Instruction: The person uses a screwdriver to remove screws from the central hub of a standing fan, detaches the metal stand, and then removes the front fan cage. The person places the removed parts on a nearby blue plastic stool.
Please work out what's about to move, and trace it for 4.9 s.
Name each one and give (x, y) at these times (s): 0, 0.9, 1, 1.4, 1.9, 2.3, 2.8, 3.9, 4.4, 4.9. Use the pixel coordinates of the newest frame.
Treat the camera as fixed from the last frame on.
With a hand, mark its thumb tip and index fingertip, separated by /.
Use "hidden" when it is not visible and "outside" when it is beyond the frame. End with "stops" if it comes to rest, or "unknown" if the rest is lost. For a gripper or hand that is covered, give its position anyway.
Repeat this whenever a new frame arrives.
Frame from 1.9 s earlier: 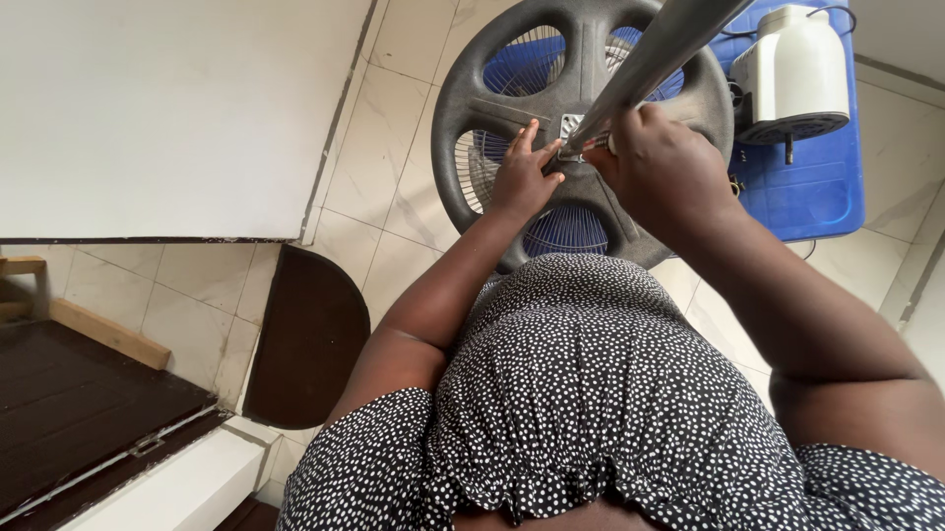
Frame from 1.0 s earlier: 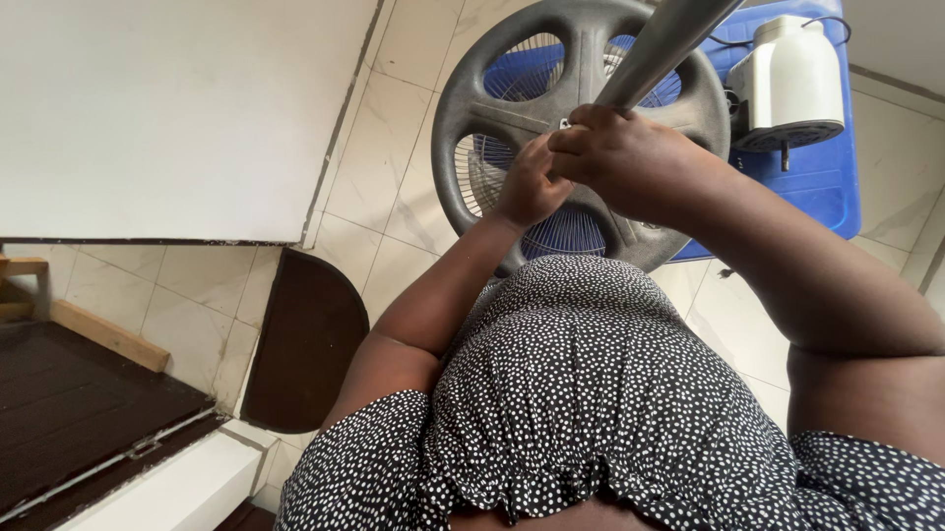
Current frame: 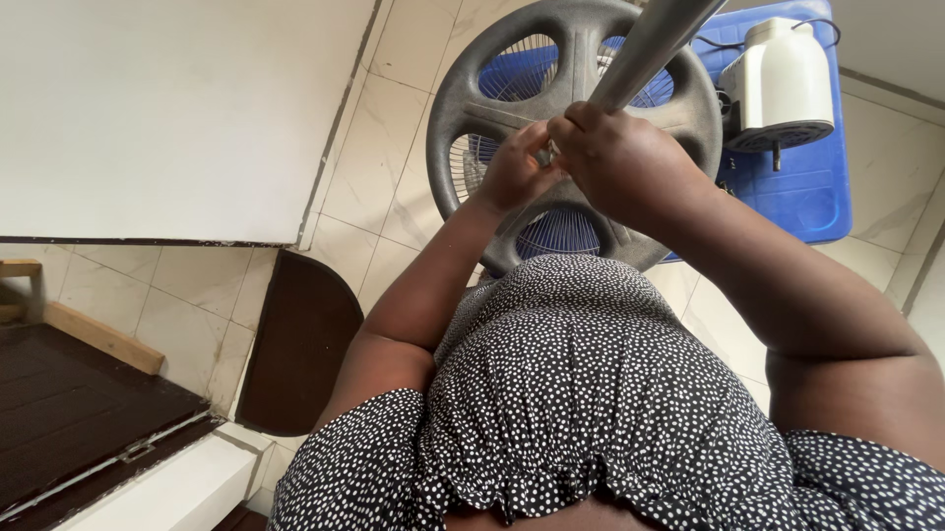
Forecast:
red and white screwdriver: (548, 153) (563, 143) (572, 139) (574, 132) (571, 134) (567, 135) (566, 136) (568, 138) stops
left hand: (572, 165)/(570, 132) (590, 179)/(607, 115) (591, 177)/(608, 122) (592, 177)/(610, 135) (591, 173)/(608, 129) (595, 175)/(611, 131) (594, 175)/(612, 128) (598, 172)/(614, 128) (598, 163)/(613, 125) (595, 166)/(610, 109)
right hand: (562, 158)/(558, 132) (570, 152)/(570, 144) (566, 166)/(581, 134) (587, 162)/(559, 153) (579, 162)/(565, 141) (578, 157)/(578, 135) (575, 160)/(566, 133) (577, 157)/(573, 128) (573, 164)/(557, 139) (570, 180)/(560, 138)

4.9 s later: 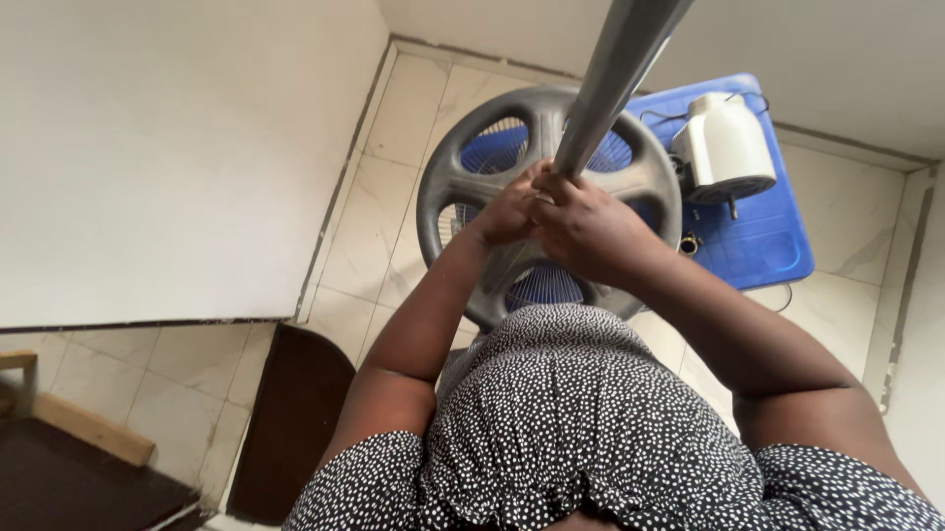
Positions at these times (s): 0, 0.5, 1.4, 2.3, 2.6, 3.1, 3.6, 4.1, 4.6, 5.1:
grey metal fan stand pole: (616, 68) (616, 68) (616, 68) (616, 68) (616, 68) (616, 68) (616, 68) (579, 135) stops
red and white screwdriver: (535, 210) (536, 213) (543, 213) (578, 212) (566, 226) (570, 219) (575, 217) (615, 213) (649, 195) (664, 240)
left hand: (563, 227)/(571, 178) (564, 221)/(572, 202) (562, 232)/(571, 201) (566, 232)/(571, 205) (569, 242)/(575, 213) (567, 242)/(574, 204) (564, 239)/(573, 202) (564, 213)/(570, 203) (564, 213)/(556, 175) (566, 220)/(565, 198)
right hand: (538, 239)/(526, 205) (531, 246)/(533, 199) (538, 242)/(540, 182) (563, 227)/(593, 181) (575, 240)/(560, 222) (588, 233)/(569, 213) (582, 231)/(580, 204) (650, 186)/(649, 166) (685, 163)/(688, 136) (707, 225)/(710, 223)

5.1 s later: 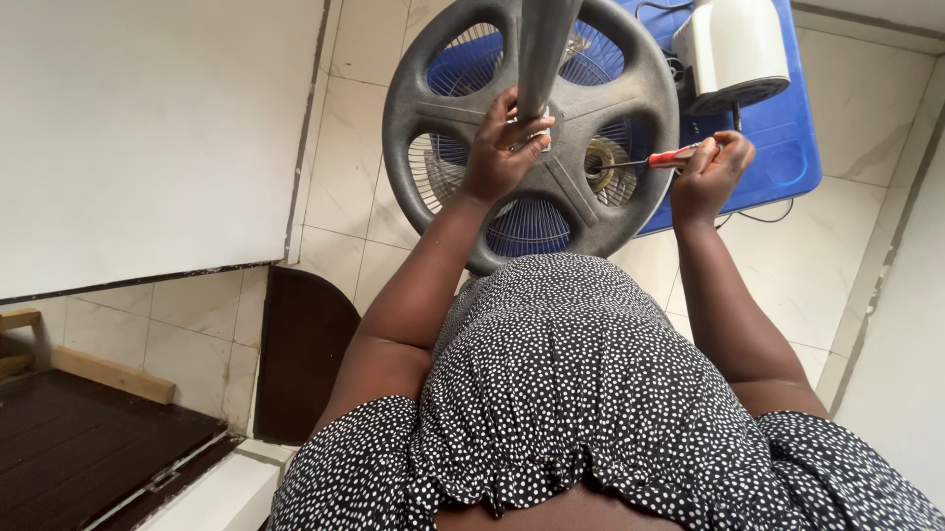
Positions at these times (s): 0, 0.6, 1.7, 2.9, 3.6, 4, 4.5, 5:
grey metal fan stand pole: (543, 47) (544, 25) (590, 32) (574, 16) (555, 7) (560, 6) (551, 5) (544, 6)
red and white screwdriver: (663, 159) (660, 164) (684, 159) stops
small metal screw: hidden hidden hidden hidden (558, 133) (602, 111) (601, 131) (591, 140)
left hand: (550, 143)/(548, 117) (546, 137)/(552, 127) (526, 153)/(519, 149) (565, 141)/(554, 128) (558, 129)/(549, 99) (554, 120)/(533, 84) (548, 108)/(542, 109) (545, 111)/(541, 115)
right hand: (713, 138)/(717, 136) (677, 150)/(721, 133) (531, 122)/(546, 103) (539, 115)/(544, 99) (571, 133)/(561, 124) (611, 114)/(598, 118) (608, 129)/(593, 135) (596, 136)/(580, 147)

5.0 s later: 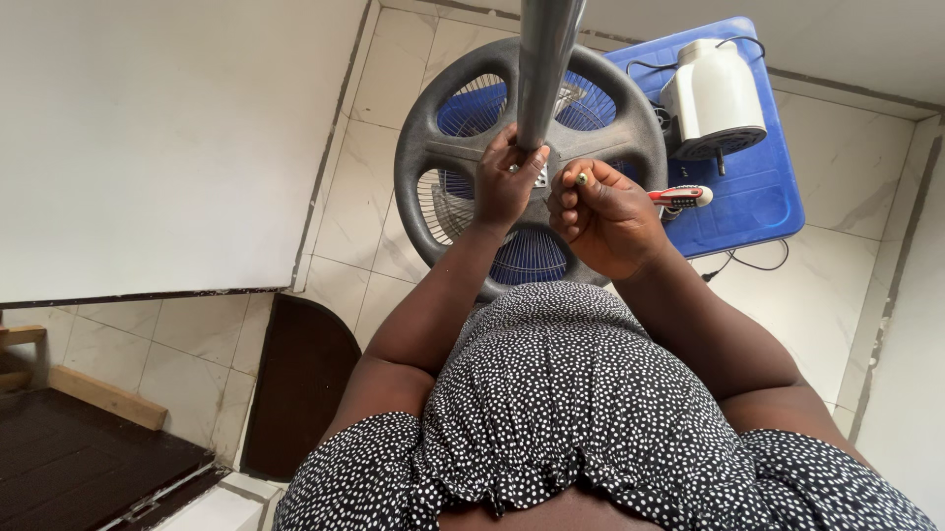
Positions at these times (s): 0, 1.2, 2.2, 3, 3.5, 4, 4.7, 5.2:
grey metal fan stand pole: (543, 62) (469, 50) (399, 54) (396, 68) (396, 68) (396, 68) (396, 68) (516, 68)
small metal screw: (583, 177) (586, 197) (640, 175) (721, 169) hidden hidden hidden hidden
left hand: (544, 151)/(540, 155) (518, 158)/(518, 148) (517, 167)/(501, 179) (660, 249)/(687, 212) (653, 288)/(695, 255) (652, 290)/(690, 253) (657, 277)/(679, 252) (563, 105)/(520, 62)
right hand: (588, 174)/(574, 182) (596, 190)/(579, 198) (649, 173)/(636, 174) (732, 176)/(726, 168) (669, 217)/(671, 216) (673, 219)/(674, 208) (746, 189)/(749, 184) (490, 143)/(502, 88)

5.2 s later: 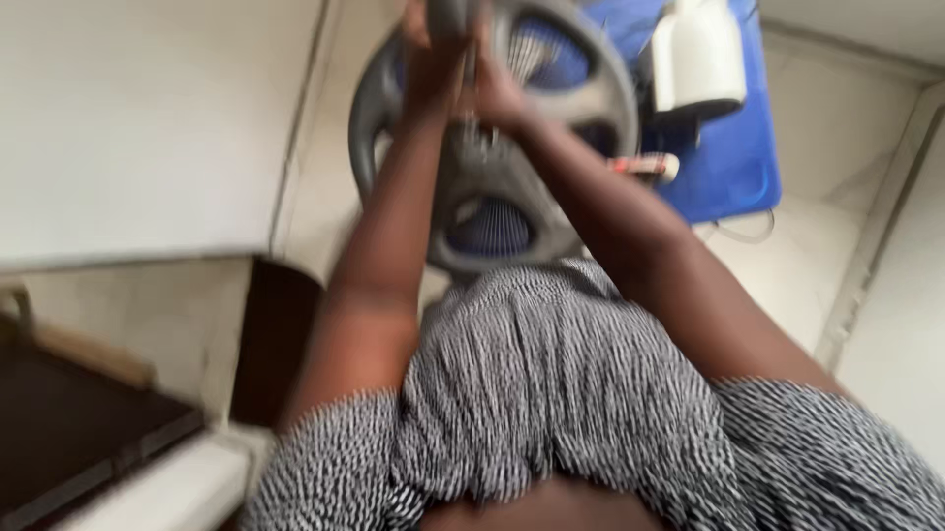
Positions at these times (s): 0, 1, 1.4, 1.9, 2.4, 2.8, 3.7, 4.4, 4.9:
grey metal fan stand pole: (455, 24) outside outside (355, 70) (443, 167) (453, 172) (457, 206) (488, 241) (520, 244)
left hand: (504, 69)/(456, 17) (482, 8)/(469, 4) (456, 6)/outside (410, 72)/(415, 65) (372, 146)/(387, 151) (351, 169)/(367, 172) (333, 199)/(350, 207) (411, 239)/(421, 245) (490, 252)/(474, 214)
right hand: (441, 104)/(454, 41) (452, 93)/(464, 52) (479, 110)/(490, 52) (546, 150)/(537, 112) (569, 172)/(565, 152) (506, 230)/(522, 217) (469, 219)/(470, 186) (454, 263)/(463, 236) (489, 264)/(504, 250)

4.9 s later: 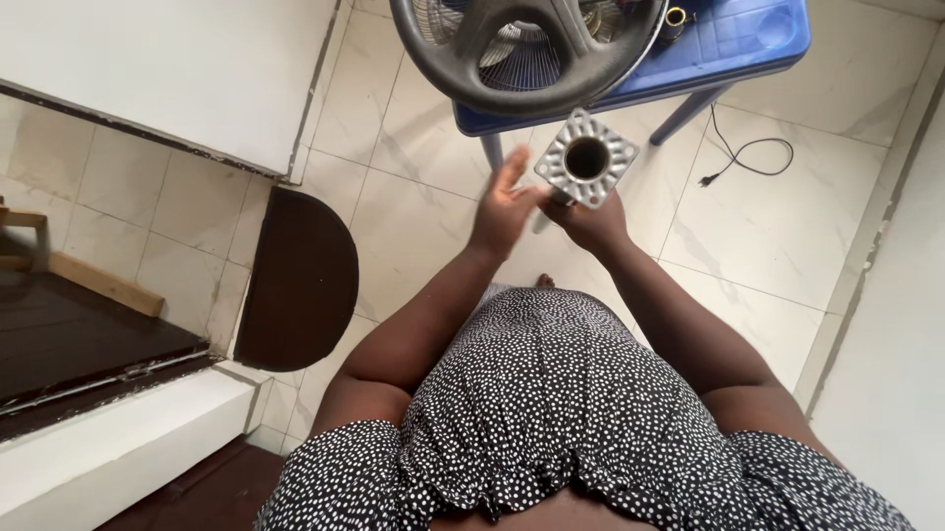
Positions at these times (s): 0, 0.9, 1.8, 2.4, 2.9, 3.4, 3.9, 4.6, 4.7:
grey metal fan stand pole: (582, 168) (555, 196) (620, 235) (580, 207) (577, 233) (538, 230) (569, 209) (537, 182) (537, 167)
left hand: (539, 188)/(521, 151) (581, 207)/(574, 193) (534, 239)/(536, 215) (480, 277)/(487, 262) (491, 289)/(490, 278) (495, 236)/(499, 223) (525, 207)/(530, 190) (517, 212)/(517, 193) (497, 201)/(487, 175)
right hand: (539, 201)/(554, 187) (566, 233)/(582, 207) (572, 236)/(571, 227) (678, 201)/(658, 193) (728, 181)/(690, 166) (701, 211)/(684, 211) (625, 221)/(677, 179) (573, 253)/(587, 231) (569, 252)/(585, 232)

